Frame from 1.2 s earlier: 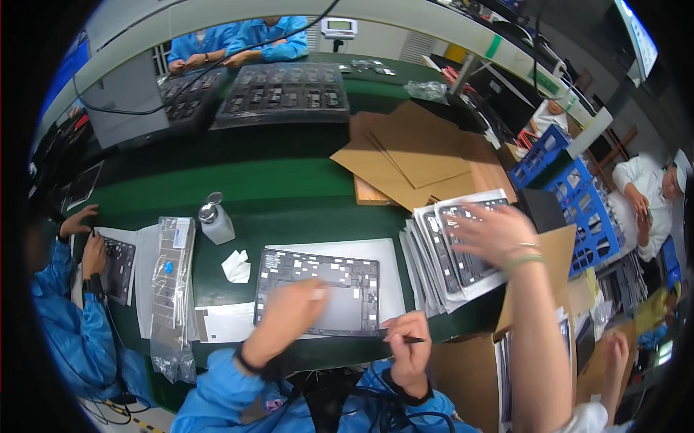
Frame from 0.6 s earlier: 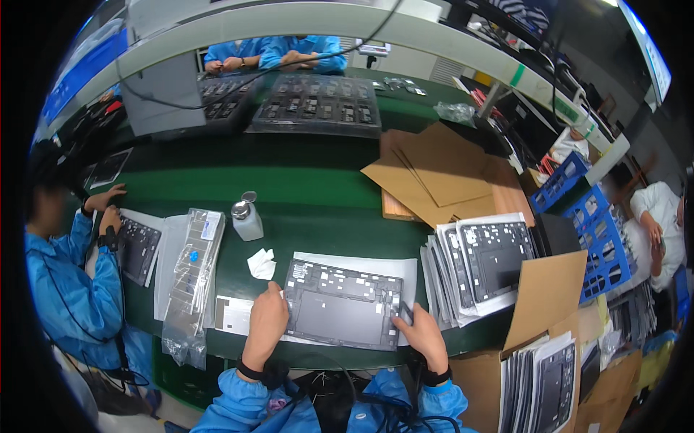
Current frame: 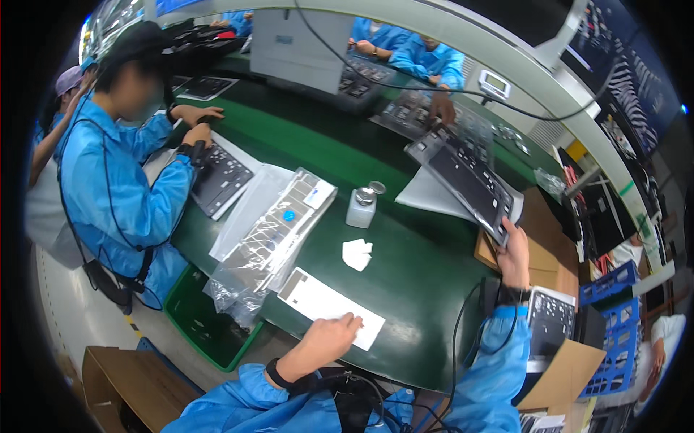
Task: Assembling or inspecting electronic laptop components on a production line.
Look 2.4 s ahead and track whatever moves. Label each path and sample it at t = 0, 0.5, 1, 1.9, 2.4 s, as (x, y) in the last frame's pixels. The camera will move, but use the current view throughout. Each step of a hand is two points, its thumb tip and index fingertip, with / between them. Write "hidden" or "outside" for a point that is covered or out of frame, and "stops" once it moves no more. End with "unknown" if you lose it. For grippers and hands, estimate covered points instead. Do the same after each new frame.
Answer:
dark laptop chassis panel: (464, 182) (415, 176) stops
black tweezers: hidden hidden (358, 313) (360, 312) (371, 324)
left hand: (354, 333)/(353, 326) (322, 347)/(336, 322) (338, 355)/(350, 327) (339, 352)/(349, 331) (329, 320)/(328, 296)
right hand: (505, 219)/(502, 220) (480, 199)/(469, 207) (357, 314)/(361, 310) (359, 305)/(364, 311) (366, 320)/(373, 321)

